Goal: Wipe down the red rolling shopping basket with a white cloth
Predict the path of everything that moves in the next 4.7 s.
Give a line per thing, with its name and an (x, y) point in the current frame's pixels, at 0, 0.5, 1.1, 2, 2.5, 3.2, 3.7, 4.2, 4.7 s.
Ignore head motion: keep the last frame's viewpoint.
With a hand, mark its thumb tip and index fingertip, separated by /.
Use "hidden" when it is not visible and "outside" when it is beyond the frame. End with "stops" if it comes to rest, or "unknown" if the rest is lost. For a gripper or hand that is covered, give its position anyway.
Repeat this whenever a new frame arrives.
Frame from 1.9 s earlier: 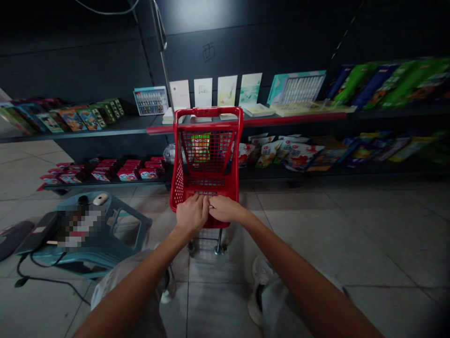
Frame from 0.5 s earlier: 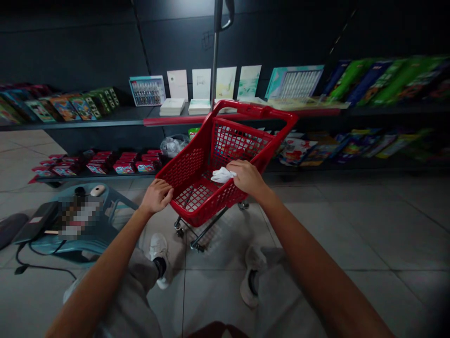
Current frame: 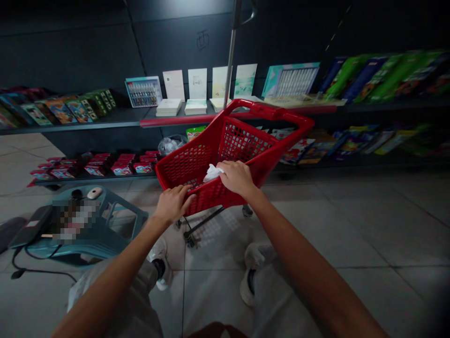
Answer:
red rolling shopping basket: (221, 166) (221, 163) (221, 160) (221, 161) (224, 160) (224, 159) (224, 158) (221, 158) (215, 159)
white cloth: (213, 173) (230, 157) (201, 162) (221, 154) (193, 163) (195, 161) (229, 152) (192, 158) (201, 156)
left hand: (192, 196)/(190, 190) (181, 188)/(178, 186) (175, 174)/(174, 171) (178, 171)/(175, 167) (179, 173)/(175, 169) (178, 171)/(175, 165) (181, 168)/(181, 161) (191, 176)/(191, 160) (181, 175)/(183, 155)
right hand: (220, 172)/(218, 172) (236, 162)/(229, 157) (200, 164)/(198, 161) (224, 158)/(224, 150) (192, 163)/(198, 165) (195, 160)/(201, 164) (229, 149)/(235, 156) (191, 158)/(195, 160) (203, 157)/(204, 156)

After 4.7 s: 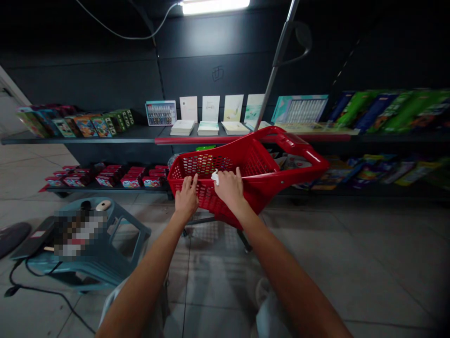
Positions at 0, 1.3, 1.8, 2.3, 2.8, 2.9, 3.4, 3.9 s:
white cloth: (216, 177) (205, 174) (250, 174) (264, 194) (223, 198) (207, 198) (204, 196) (248, 202)
left hand: (194, 194)/(197, 174) (200, 194)/(198, 177) (194, 196)/(192, 174) (186, 192)/(178, 176) (183, 195)/(179, 177) (184, 195)/(179, 177) stops
right hand: (218, 178)/(219, 177) (202, 185)/(198, 175) (257, 195)/(243, 175) (264, 217)/(264, 192) (220, 201)/(219, 197) (205, 199)/(203, 197) (207, 194)/(207, 190) (254, 201)/(256, 195)

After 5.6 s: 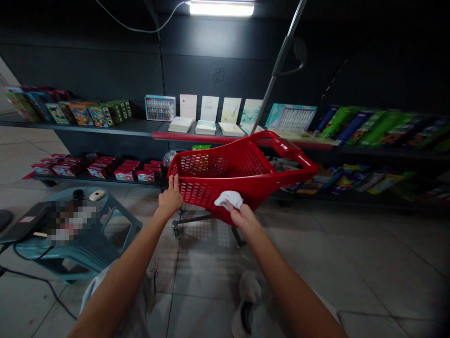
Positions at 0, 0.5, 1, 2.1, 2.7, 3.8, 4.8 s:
red rolling shopping basket: (228, 178) (228, 178) (225, 178) (230, 178) (229, 179) (217, 183) (209, 182)
white cloth: (229, 199) (259, 189) (246, 182) (219, 177) (295, 169) (235, 196) (242, 181)
left hand: (181, 193)/(177, 175) (184, 195)/(178, 176) (183, 191)/(176, 173) (200, 195)/(204, 179) (196, 194)/(201, 179) (231, 221)/(223, 187) (195, 211)/(190, 184)
right hand: (233, 198)/(235, 193) (259, 188)/(257, 185) (248, 187)/(247, 180) (217, 187)/(212, 178) (286, 181)/(284, 169) (240, 204)/(230, 196) (254, 193)/(237, 187)

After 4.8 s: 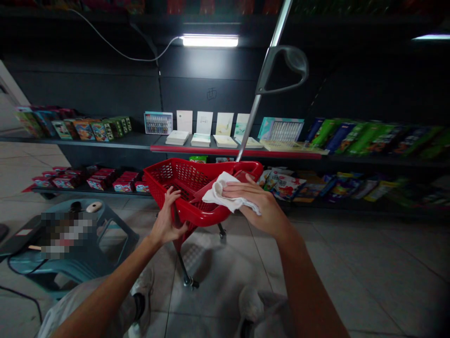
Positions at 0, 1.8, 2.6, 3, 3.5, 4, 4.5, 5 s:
red rolling shopping basket: (198, 192) (192, 198) (194, 194) (207, 193) stops
white cloth: (226, 192) (254, 173) (223, 199) (199, 193) (205, 190) (201, 186) (197, 185) (195, 185)
left hand: (187, 220)/(181, 195) (153, 209)/(151, 204) (165, 211)/(163, 193) (153, 197)/(151, 174) (156, 208)/(156, 184) (108, 205)/(112, 191) (30, 250)/(32, 238) (36, 260)/(41, 244)
right hand: (237, 202)/(222, 197) (254, 168)/(255, 164) (221, 195)/(220, 194) (198, 198)/(195, 191) (210, 199)/(200, 183) (205, 193)/(199, 184) (198, 191)/(195, 183) (195, 191)/(193, 183)

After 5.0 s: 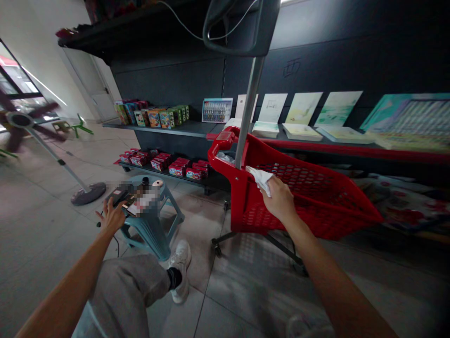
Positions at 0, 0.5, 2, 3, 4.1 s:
white cloth: (261, 179) (260, 179) (261, 176) (324, 203) (352, 202)
left hand: (122, 213)/(125, 202) (124, 214)/(127, 202) (230, 189)/(237, 170) (246, 187)/(250, 168) unknown
right hand: (261, 186)/(259, 176) (261, 187)/(258, 176) (262, 184)/(254, 175) (332, 210)/(325, 197) (347, 208)/(358, 198)

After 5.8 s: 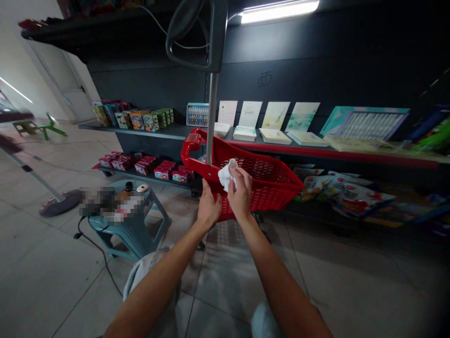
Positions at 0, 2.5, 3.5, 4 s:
white cloth: (228, 175) (222, 185) hidden hidden
right hand: (231, 181)/(228, 169) (215, 190)/(214, 185) unknown

